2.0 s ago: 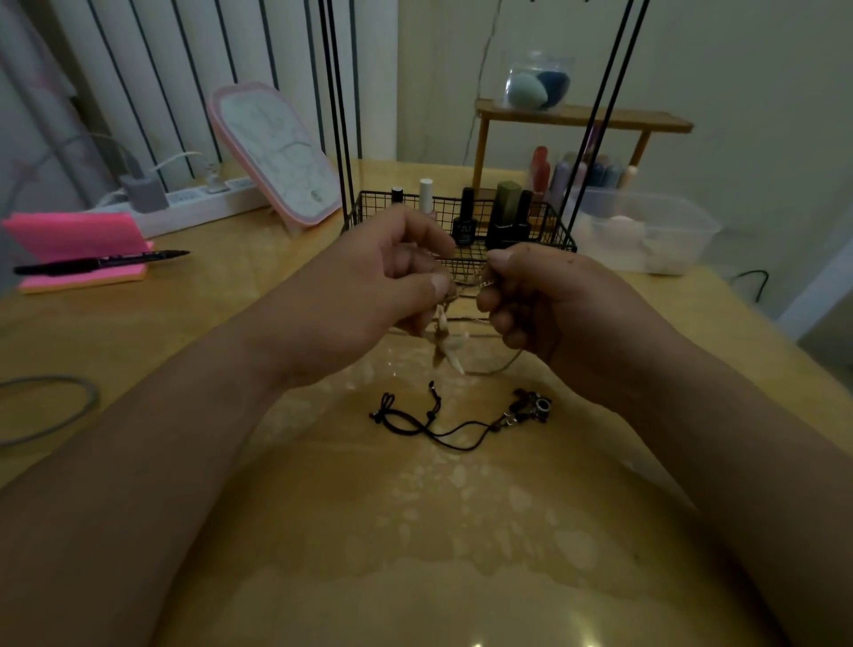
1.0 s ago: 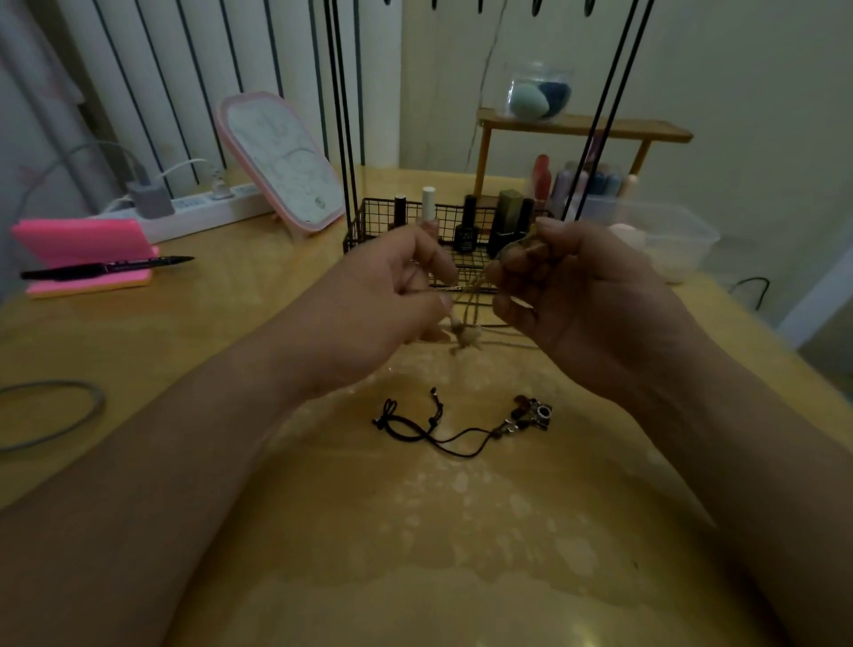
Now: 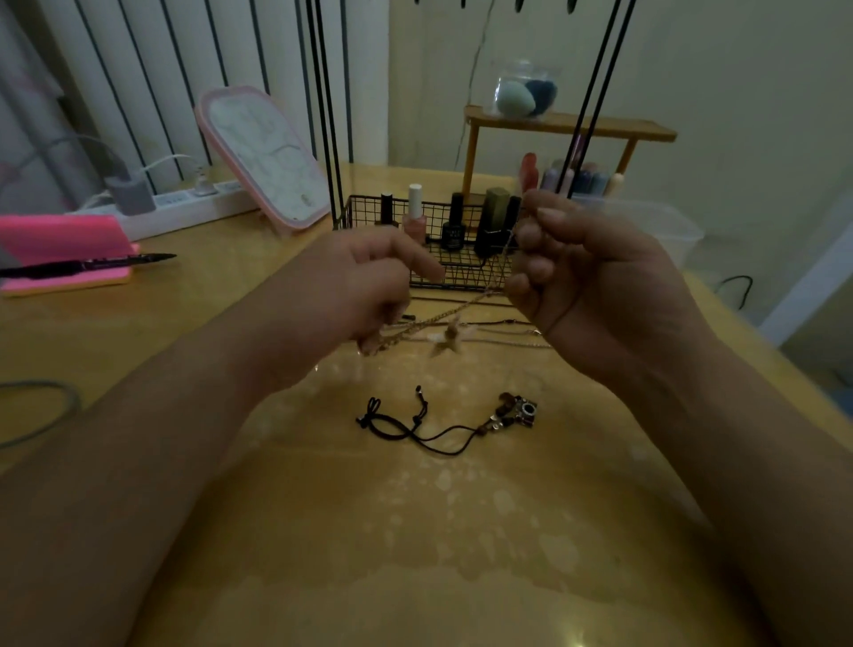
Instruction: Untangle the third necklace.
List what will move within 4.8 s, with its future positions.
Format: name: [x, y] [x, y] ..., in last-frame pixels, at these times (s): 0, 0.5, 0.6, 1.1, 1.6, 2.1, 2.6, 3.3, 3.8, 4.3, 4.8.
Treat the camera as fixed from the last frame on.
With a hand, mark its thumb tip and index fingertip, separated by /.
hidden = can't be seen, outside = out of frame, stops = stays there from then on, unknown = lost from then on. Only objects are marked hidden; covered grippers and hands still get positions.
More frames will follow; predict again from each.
gold chain necklace with starfish pendant: [446, 328] [453, 331] [435, 328] [435, 356] [440, 364] [446, 328] [458, 335] [454, 334] [424, 337] [436, 338] [486, 334]
left hand: [397, 287]/[437, 282] [442, 293]/[431, 315] [435, 283]/[426, 305] [462, 322]/[473, 327] [469, 316]/[479, 330] [450, 306]/[456, 323] [454, 318]/[443, 327] [450, 300]/[447, 297] [446, 292]/[442, 281] [450, 293]/[444, 297] [438, 310]/[447, 302]
right hand: [535, 222]/[515, 199] [521, 238]/[497, 213] [518, 239]/[497, 212] [522, 230]/[504, 198] [515, 241]/[490, 206] [494, 258]/[495, 256] [463, 302]/[458, 306] [468, 285]/[458, 296] [456, 314]/[443, 302] [452, 321]/[441, 309] [499, 288]/[490, 298]

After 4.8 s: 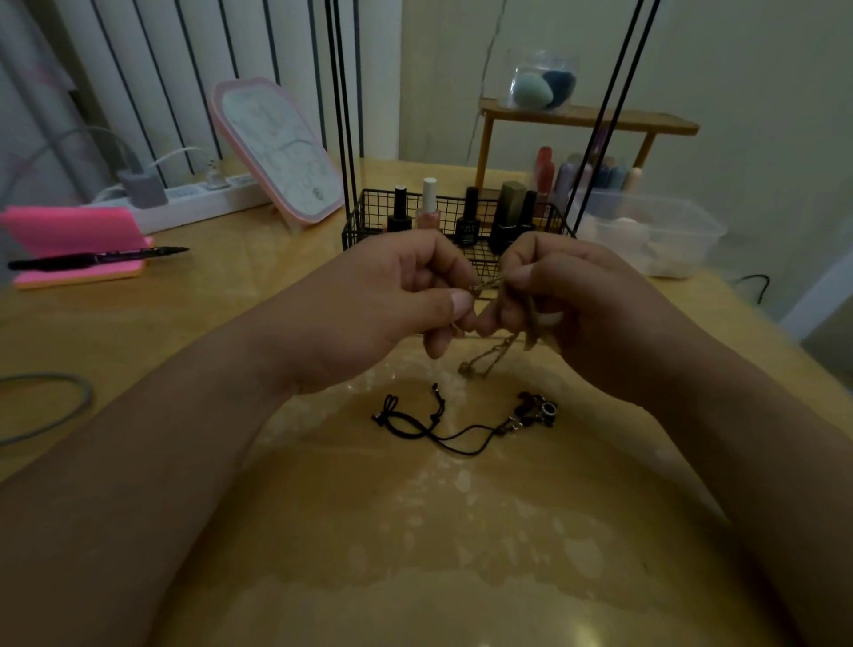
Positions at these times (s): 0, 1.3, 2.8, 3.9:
gold chain necklace with starfish pendant: [507, 331] [520, 346] [449, 345] [459, 349]
left hand: [457, 305]/[466, 298] [475, 295]/[484, 285] [458, 289]/[457, 294] [461, 296]/[453, 307]
right hand: [520, 283]/[512, 293] [503, 283]/[502, 312] [474, 293]/[471, 297] [476, 297]/[477, 298]

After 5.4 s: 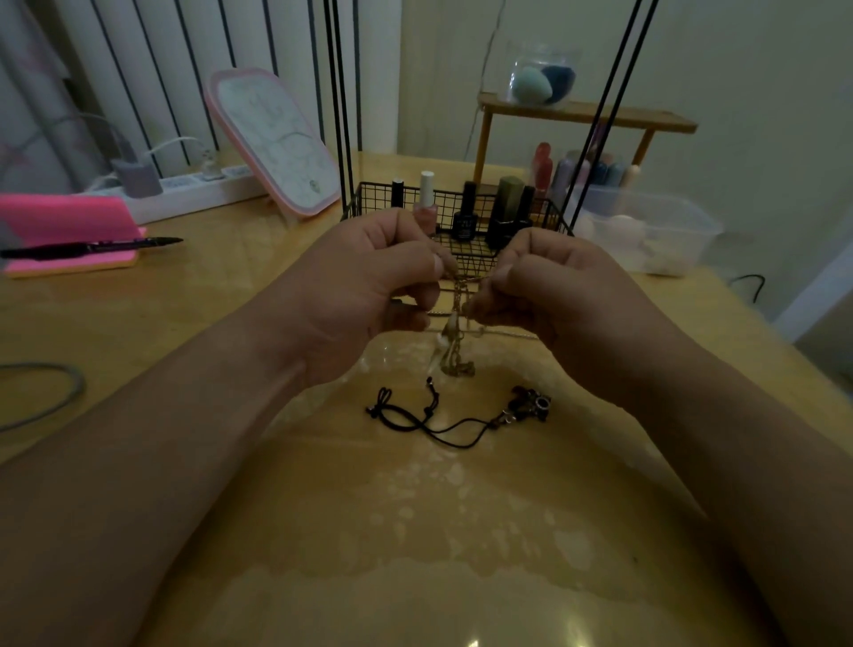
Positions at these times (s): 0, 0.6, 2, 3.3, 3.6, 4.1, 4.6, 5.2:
gold chain necklace with starfish pendant: [450, 336] [466, 339] [448, 326] [437, 324] [450, 335] [438, 337] [394, 356] [402, 354]
left hand: [436, 273]/[439, 271] [458, 291]/[477, 260] [441, 266]/[453, 277] [451, 292]/[506, 247] [465, 299]/[505, 253] [451, 297]/[462, 283] [454, 277]/[456, 290] [452, 281]/[454, 289]
right hand: [497, 279]/[493, 283] [518, 251]/[493, 218] [513, 252]/[480, 206] [480, 266]/[482, 263] [486, 275]/[484, 282] [497, 260]/[482, 266] [472, 282]/[472, 292] [499, 269]/[508, 270]

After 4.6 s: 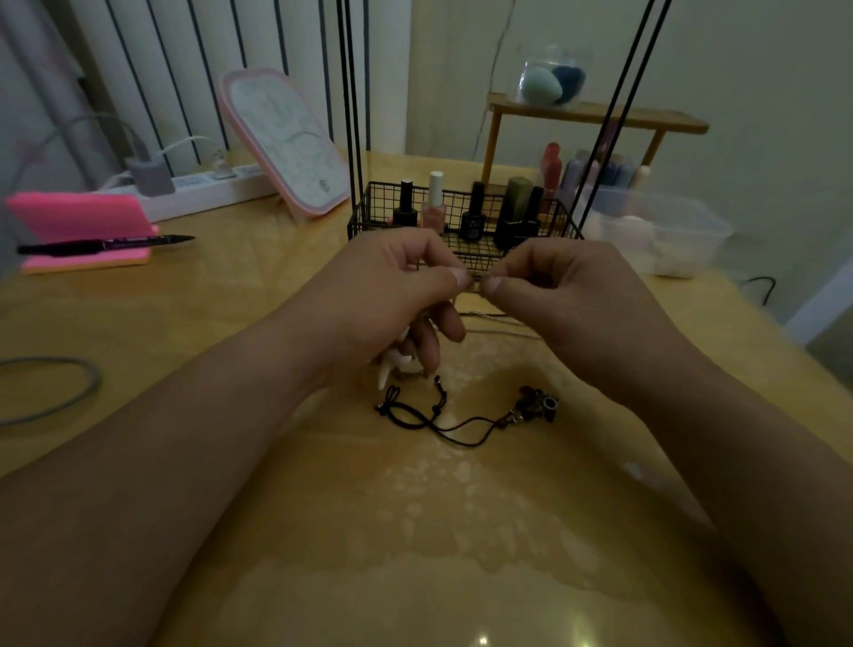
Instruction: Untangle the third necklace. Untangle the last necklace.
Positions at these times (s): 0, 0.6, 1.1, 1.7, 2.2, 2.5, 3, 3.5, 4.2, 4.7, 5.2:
gold chain necklace with starfish pendant: [403, 355] [411, 353] [406, 355] [388, 335] [476, 367] [519, 301] [493, 350] [494, 357] [448, 372] stops
black cord necklace with metal charm: [468, 418] [468, 418] [468, 418] [468, 418] [468, 418] [468, 418] [468, 418] [468, 418] [455, 427] [450, 405] [457, 400]
left hand: [463, 277]/[464, 290] [461, 281]/[463, 289] [457, 268]/[455, 280] [462, 277]/[452, 305] [416, 243]/[424, 265] [383, 216]/[343, 229] [362, 264]/[362, 278] [381, 332]/[361, 349] [432, 431]/[430, 410] [426, 347]/[447, 346] [447, 306]/[445, 314]
right hand: [481, 282]/[480, 292] [508, 269]/[517, 271] [483, 278]/[466, 308] [587, 194]/[602, 233] [552, 224]/[547, 249] [601, 193]/[590, 220] [575, 298]/[565, 312] [574, 338]/[566, 339] [481, 425]/[463, 402] [478, 335]/[482, 357] [491, 355]/[495, 364]

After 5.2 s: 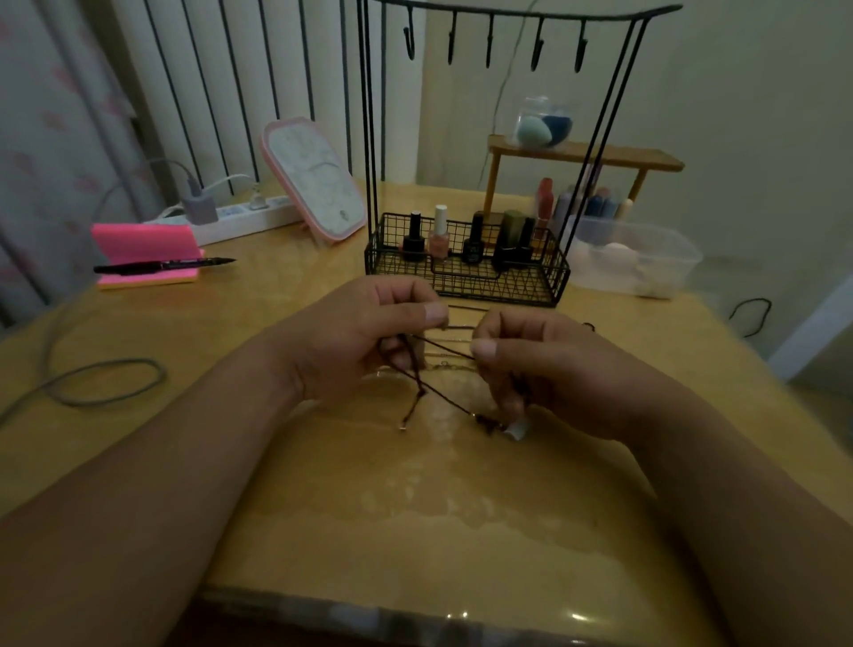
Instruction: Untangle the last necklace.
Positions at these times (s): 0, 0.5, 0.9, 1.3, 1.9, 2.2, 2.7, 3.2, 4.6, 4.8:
black cord necklace with metal charm: [450, 394] [442, 364] [475, 328] [472, 372] [491, 364] [470, 395] [463, 400] [457, 399] stops
left hand: [444, 318]/[442, 324] [433, 326]/[453, 322] [454, 349]/[458, 363] [429, 273]/[419, 305] [429, 276]/[441, 280] [431, 302]/[442, 289] [437, 309]/[449, 288] [435, 315]/[446, 288] [447, 309]/[450, 313] [444, 314]/[450, 321]
right hand: [476, 356]/[481, 365] [460, 358]/[458, 375] [501, 301]/[500, 329] [476, 302]/[458, 339] [468, 303]/[440, 344] [470, 306]/[464, 322] [462, 313]/[455, 314] [460, 318]/[452, 319] [459, 312]/[461, 312] [452, 323]/[460, 323]

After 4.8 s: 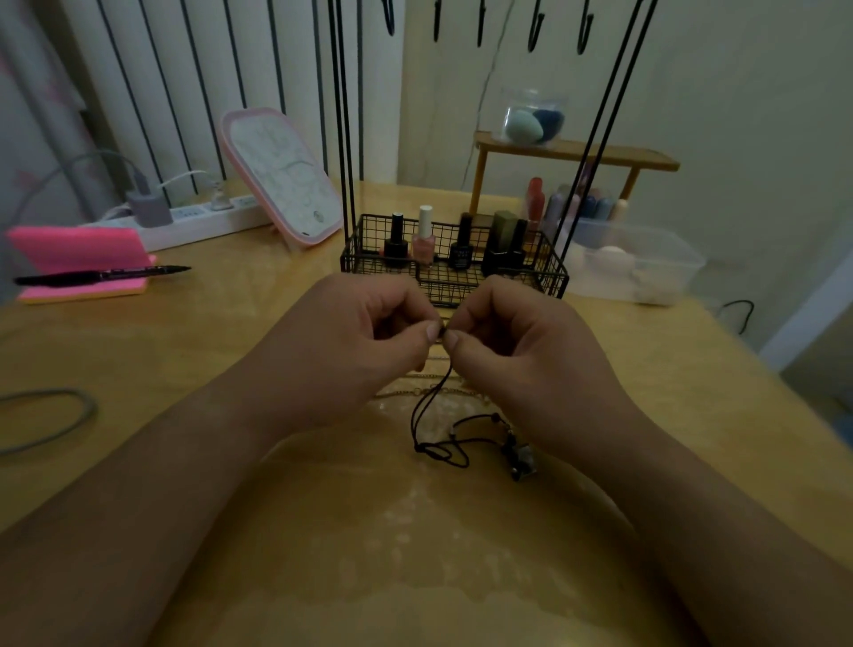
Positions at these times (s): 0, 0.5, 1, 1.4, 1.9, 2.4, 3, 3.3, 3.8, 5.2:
black cord necklace with metal charm: [446, 431] [446, 430] [446, 428] [441, 433] [444, 428] [444, 417] [444, 410] [457, 424] [444, 356] [524, 425]
left hand: [435, 332]/[442, 341] [427, 338]/[424, 350] [426, 320]/[423, 333] [430, 338]/[424, 346] [421, 317]/[415, 329] [416, 310]/[410, 323] [405, 286]/[416, 301] [445, 306]/[460, 337] [362, 226]/[380, 227] [433, 322]/[441, 348]
right hand: [445, 343]/[454, 343] [438, 334]/[438, 328] [445, 325]/[447, 330] [440, 340]/[443, 338] [437, 331]/[437, 321] [451, 299]/[444, 314] [457, 304]/[449, 309] [492, 282]/[480, 264] [450, 309]/[418, 349] [485, 340]/[466, 343]

